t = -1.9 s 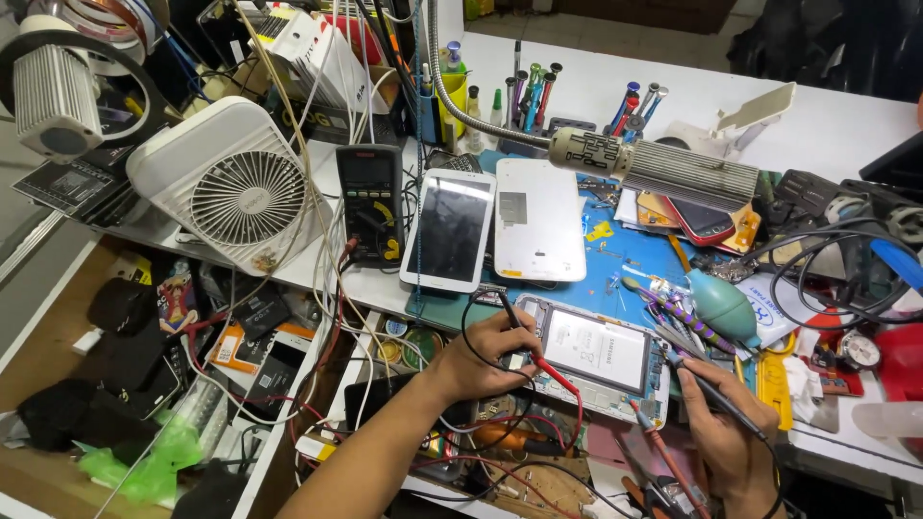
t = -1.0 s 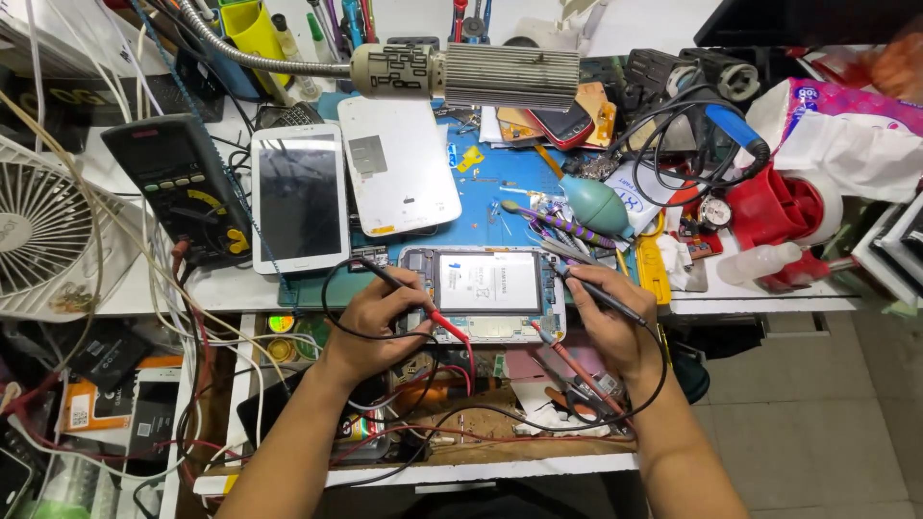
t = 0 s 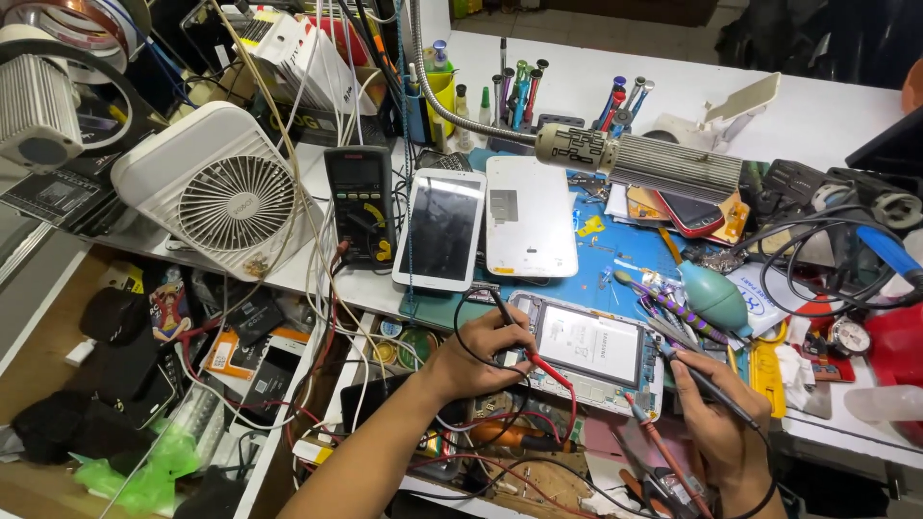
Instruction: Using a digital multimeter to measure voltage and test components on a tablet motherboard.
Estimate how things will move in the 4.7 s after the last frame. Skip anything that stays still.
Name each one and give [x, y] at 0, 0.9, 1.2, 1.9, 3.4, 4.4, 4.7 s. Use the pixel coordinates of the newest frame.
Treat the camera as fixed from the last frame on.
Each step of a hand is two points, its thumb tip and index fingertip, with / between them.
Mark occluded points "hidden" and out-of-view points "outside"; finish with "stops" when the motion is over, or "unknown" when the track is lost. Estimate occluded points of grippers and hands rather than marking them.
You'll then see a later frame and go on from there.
grey-black multimeter probe: [708, 385] [708, 385] [707, 385] [709, 387] [710, 384] [680, 401] [678, 403]
right hand: [675, 368]/[681, 352] [677, 368]/[682, 353] [677, 368]/[680, 354] [678, 359]/[676, 355] [680, 359]/[678, 354] [658, 370]/[657, 360] [660, 374]/[659, 362]

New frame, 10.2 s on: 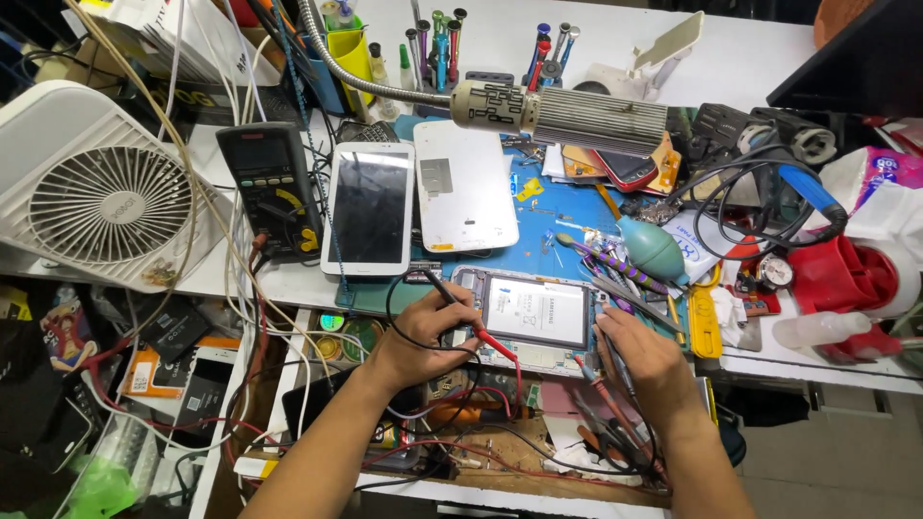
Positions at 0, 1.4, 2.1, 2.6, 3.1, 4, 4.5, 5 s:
grey-black multimeter probe: [620, 363] [621, 365] [621, 365] [622, 365] [622, 365] [621, 365] [621, 366] [669, 342]
right hand: [609, 347]/[604, 318] [603, 341]/[602, 320] [602, 340]/[602, 321] [601, 345]/[601, 320] [601, 345]/[601, 320] [603, 344]/[602, 321] [602, 344]/[601, 320] [637, 314]/[635, 309]

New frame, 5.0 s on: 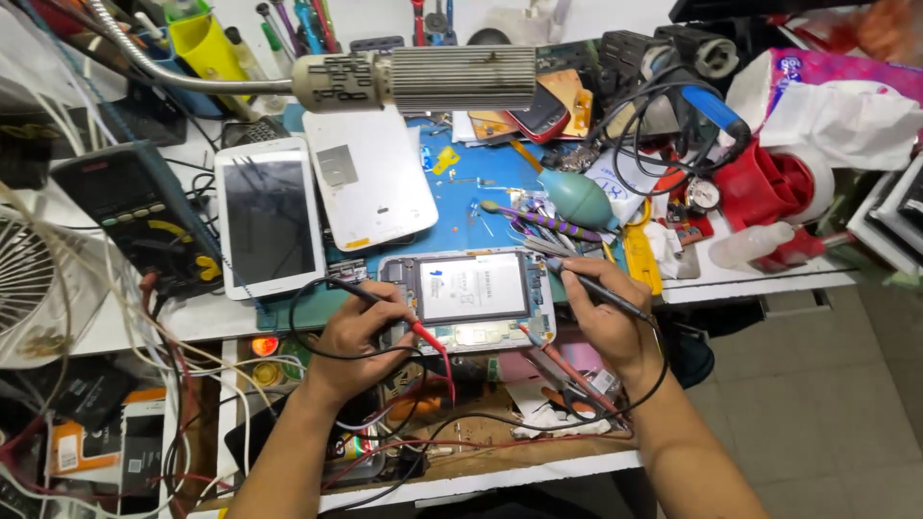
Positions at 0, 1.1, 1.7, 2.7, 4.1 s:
grey-black multimeter probe: [603, 291] [594, 296] [588, 293] [591, 293] [463, 347]
right hand: [568, 270]/[565, 265] [558, 274]/[554, 272] [558, 275]/[551, 272] [557, 281]/[556, 269] [435, 361]/[427, 343]

